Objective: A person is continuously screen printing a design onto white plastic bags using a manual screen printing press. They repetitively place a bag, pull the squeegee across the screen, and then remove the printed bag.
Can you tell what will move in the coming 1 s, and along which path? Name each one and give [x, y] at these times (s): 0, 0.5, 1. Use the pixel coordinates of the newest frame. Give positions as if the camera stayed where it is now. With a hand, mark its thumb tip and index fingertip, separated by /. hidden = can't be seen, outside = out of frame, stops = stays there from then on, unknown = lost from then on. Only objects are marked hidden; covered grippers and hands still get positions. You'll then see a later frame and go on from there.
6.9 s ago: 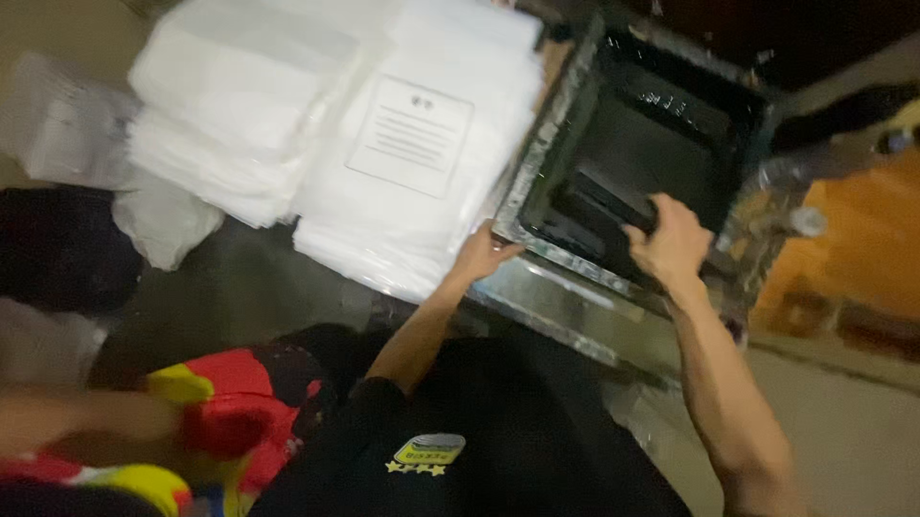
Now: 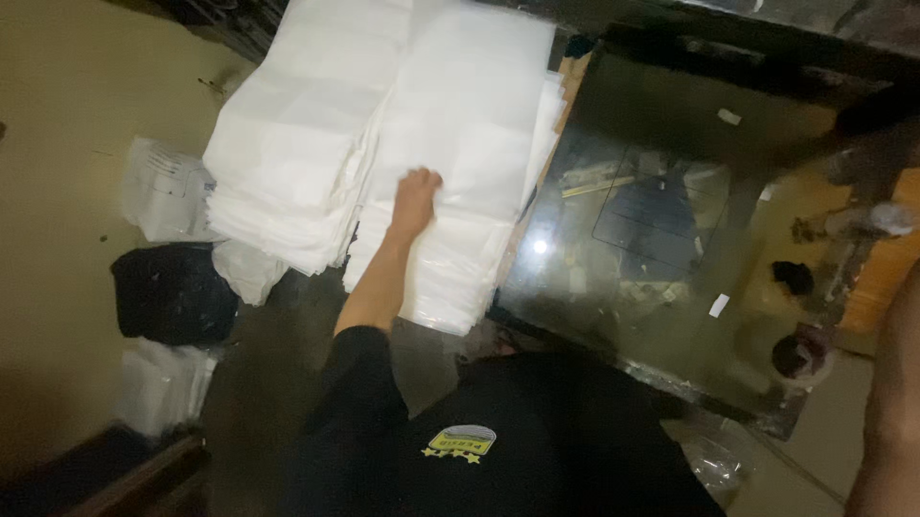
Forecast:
bunch of blank white plastic bags: [463, 158] [461, 165] [451, 128]
left hand: [434, 189]/[443, 181] [442, 216]/[455, 205] [424, 112]/[425, 90]

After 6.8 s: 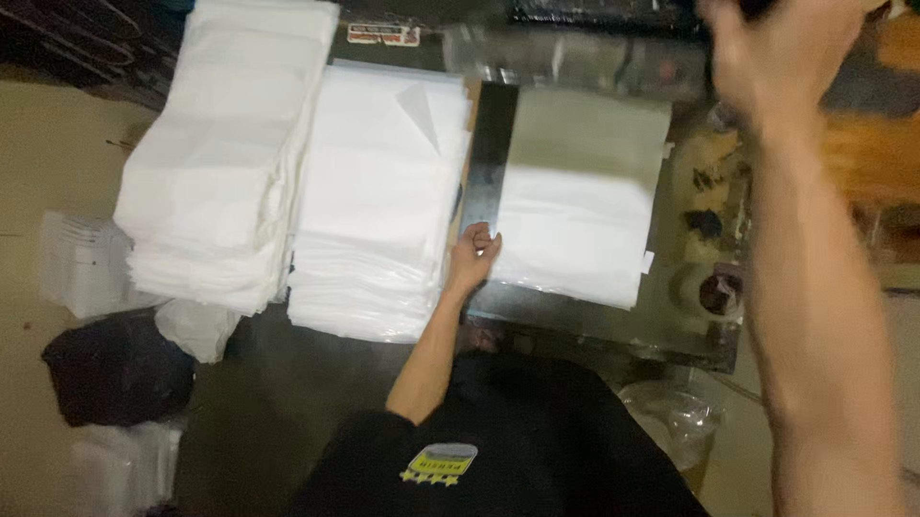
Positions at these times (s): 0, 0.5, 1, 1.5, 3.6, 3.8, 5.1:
screen printing frame: hidden [572, 143] [573, 152] [565, 145] [598, 73] [597, 124] [566, 132]
long black squeegee: hidden [600, 151] [589, 134] [573, 240] [683, 36] [624, 188] [576, 231]
white plastic bag: [578, 198] hidden hidden hidden [374, 234] [356, 236] hidden
left hand: [505, 243]/[490, 231] [496, 264]/[480, 244] [464, 238]/[470, 243] [457, 242]/[455, 246] [291, 233]/[279, 215] [478, 259]/[462, 231] [488, 256]/[452, 249]

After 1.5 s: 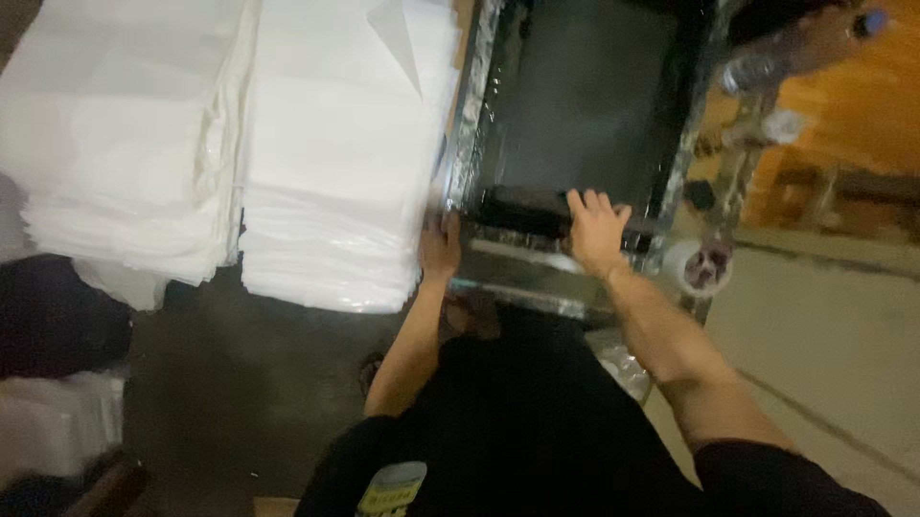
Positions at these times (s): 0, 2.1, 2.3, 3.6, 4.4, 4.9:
screen printing frame: [586, 103] [683, 36] [648, 95] [589, 87] [646, 66] [658, 10]
long black squeegee: [578, 213] outside [666, 177] [583, 203] [706, 128] hidden
white plastic bag: hidden [352, 199] [334, 207] hidden hidden hidden
white plastic bag: hidden [611, 252] [611, 252] [611, 252] [611, 252] [621, 121]
left hand: [453, 213]/[446, 213] [248, 197]/[229, 173] [479, 237]/[459, 202] [487, 231]/[443, 216] [503, 177]/[472, 141] [534, 196]/[531, 193]
right hand: [578, 223]/[574, 201] [780, 56]/outside [663, 191]/[679, 168] [581, 214]/[576, 193] [708, 174]/[740, 129] unknown

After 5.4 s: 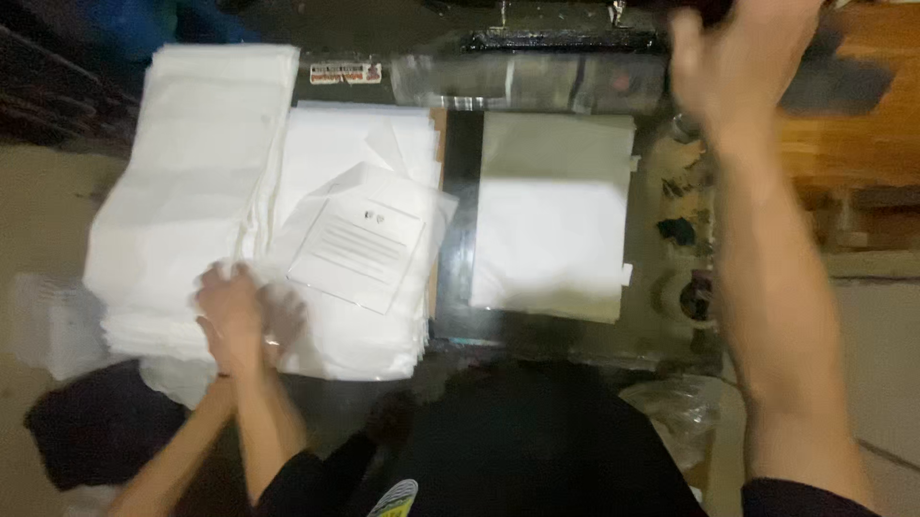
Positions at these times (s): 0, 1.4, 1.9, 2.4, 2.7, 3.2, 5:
screen printing frame: [553, 69] [553, 144] [555, 106] [557, 65] [553, 184] [538, 160] [553, 26]
long black squeegee: hidden [611, 167] [599, 192] [588, 213] [583, 223] [557, 114] hidden
white plastic bag: [553, 215] [553, 215] [540, 205] [293, 234] [264, 241] stops
white plastic bag: hidden hidden hidden [559, 212] [559, 212] hidden [349, 249]
left hand: [247, 270]/[237, 263] [445, 239]/[443, 239] [519, 272]/[512, 268] [238, 284]/[241, 265] [478, 293]/[448, 272] [454, 270]/[445, 281] [257, 287]/[255, 269]
right hand: [702, 33]/outside [626, 202]/[640, 163] unknown

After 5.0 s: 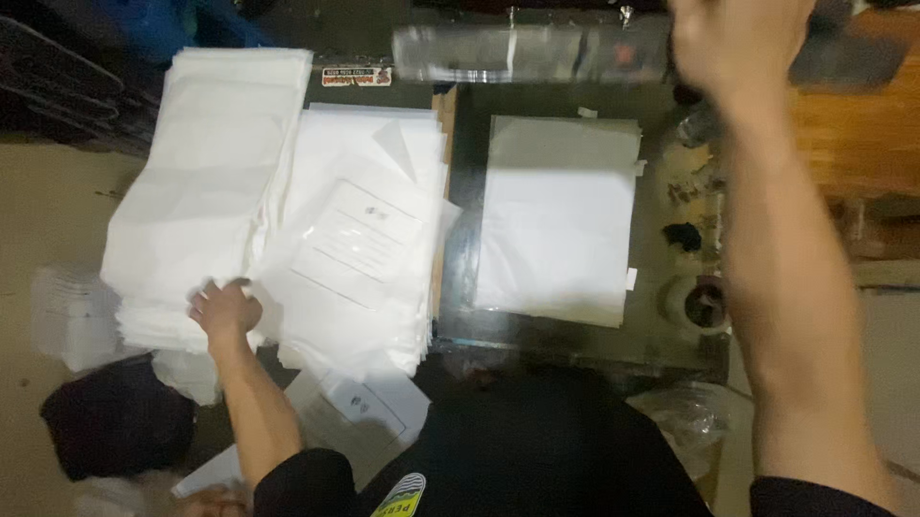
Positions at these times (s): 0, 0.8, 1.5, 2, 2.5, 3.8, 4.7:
screen printing frame: [553, 46] [541, 174] [550, 152] hidden hidden [545, 175] [524, 181]
long black squeegee: hidden [553, 154] [599, 191] hidden hidden [561, 88] [543, 257]
white plastic bag: [352, 258] [310, 444] hidden hidden hidden hidden hidden
white plastic bag: [558, 220] [558, 220] [558, 220] [546, 223] [311, 236] [283, 222] [283, 222]
left hand: [261, 296]/[259, 277] [455, 290]/[433, 292] [446, 258]/[437, 250] [497, 279]/[489, 278] [272, 287]/[254, 270] [471, 308]/[458, 284] [460, 309]/[428, 295]
right hand: [695, 42]/outside [551, 165]/[547, 144] [604, 228]/[615, 187] unknown

